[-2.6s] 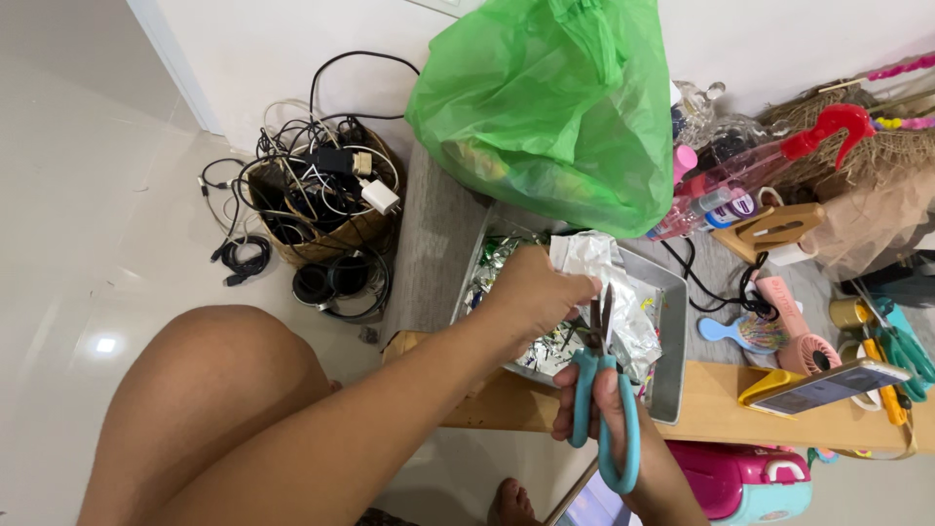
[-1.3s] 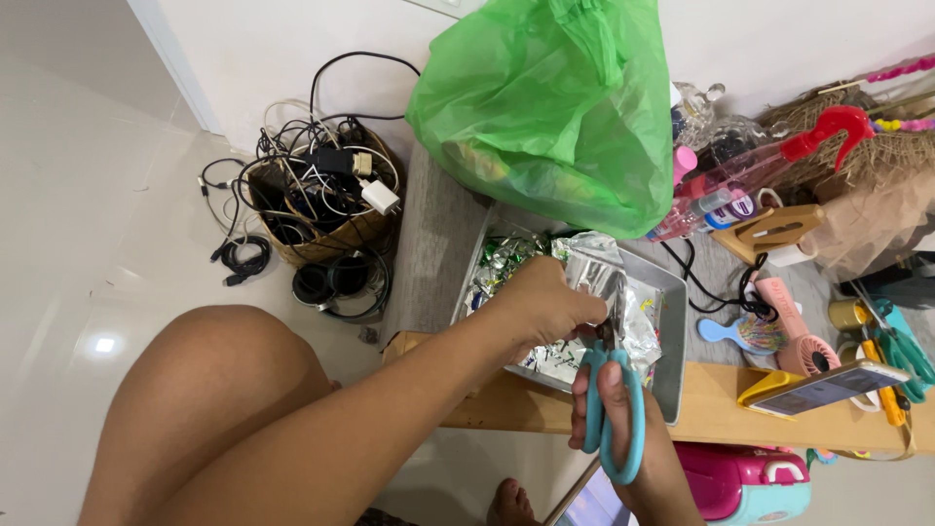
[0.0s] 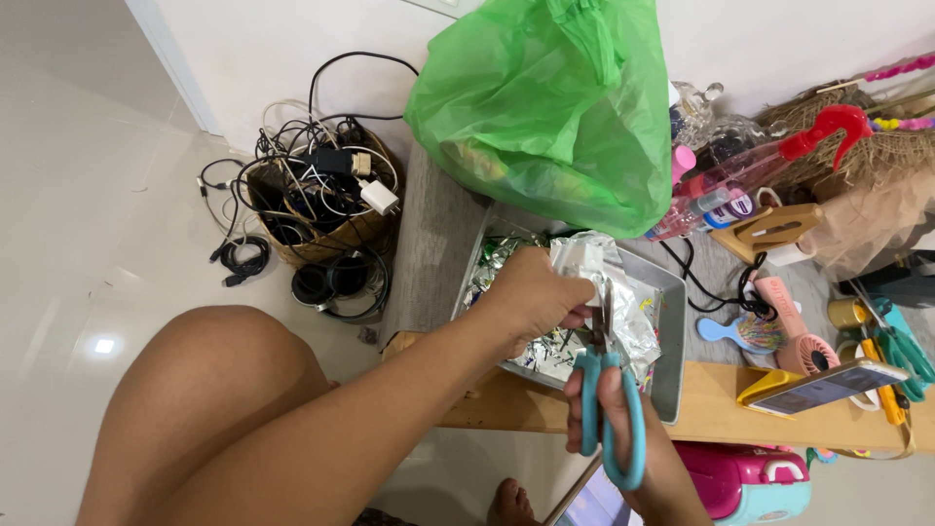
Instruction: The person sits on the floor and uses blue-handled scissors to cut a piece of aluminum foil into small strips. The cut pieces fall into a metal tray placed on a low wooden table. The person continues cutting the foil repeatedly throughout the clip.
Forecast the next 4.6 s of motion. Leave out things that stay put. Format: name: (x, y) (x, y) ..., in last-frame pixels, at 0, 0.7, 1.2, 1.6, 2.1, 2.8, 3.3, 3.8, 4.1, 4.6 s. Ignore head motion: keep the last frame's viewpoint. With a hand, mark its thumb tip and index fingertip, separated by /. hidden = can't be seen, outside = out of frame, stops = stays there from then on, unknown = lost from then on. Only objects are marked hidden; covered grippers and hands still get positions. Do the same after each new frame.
blue-handled scissors: (608, 380) (609, 380) (611, 381) (620, 370) (612, 357) (637, 331) (623, 346) (649, 361) (681, 360) (627, 405)
folded silver foil piece: hidden hidden hidden hidden hidden (565, 346) (565, 357) (580, 321) (592, 308) (577, 278)
left hand: (593, 290)/(595, 291) (596, 309)/(590, 312) (597, 322)/(584, 321) (521, 280)/(517, 262) (528, 291)/(524, 282) (558, 366)/(553, 365) (562, 368)/(559, 373) (561, 321)/(568, 321) (584, 321)/(578, 321) (593, 296)/(590, 290)
right hand: (611, 369)/(568, 392) (617, 370)/(571, 390) (608, 373)/(580, 403) (604, 394)/(635, 391) (613, 378)/(645, 377) (600, 344)/(615, 328) (590, 359)/(607, 345) (625, 355)/(616, 357) (647, 345)/(644, 338) (631, 401)/(587, 397)

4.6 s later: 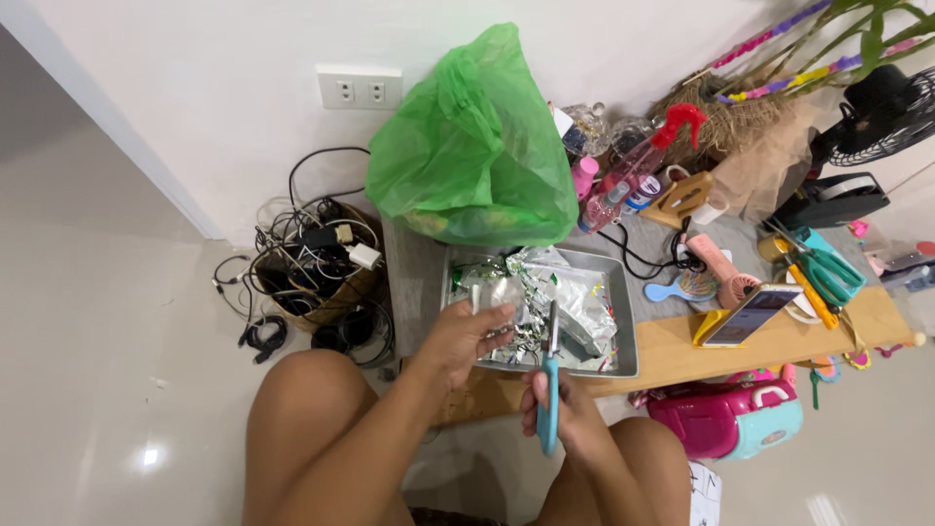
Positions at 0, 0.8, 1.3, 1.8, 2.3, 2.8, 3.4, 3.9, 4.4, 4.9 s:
blue-handled scissors: (549, 380) (538, 382) (538, 380) (540, 387) (540, 385) (542, 385) (547, 383) (540, 385) (540, 385) (559, 347)
folded silver foil piece: (497, 298) (507, 301) (509, 303) (508, 295) (510, 299) (511, 307) (513, 320) (503, 304) (506, 314) (506, 322)
left hand: (507, 309)/(509, 304) (517, 309)/(516, 306) (516, 310)/(509, 307) (517, 302)/(516, 301) (520, 308)/(518, 306) (524, 317)/(528, 314) (526, 327)/(525, 328) (516, 312)/(520, 308) (521, 326)/(523, 320) (517, 329)/(509, 330)
right hand: (546, 376)/(525, 380) (540, 370)/(517, 390) (539, 366)/(519, 393) (547, 372)/(516, 394) (545, 367)/(516, 392) (544, 368)/(520, 395) (539, 369)/(527, 397) (544, 370)/(515, 394) (541, 371)/(520, 399) (550, 360)/(573, 356)

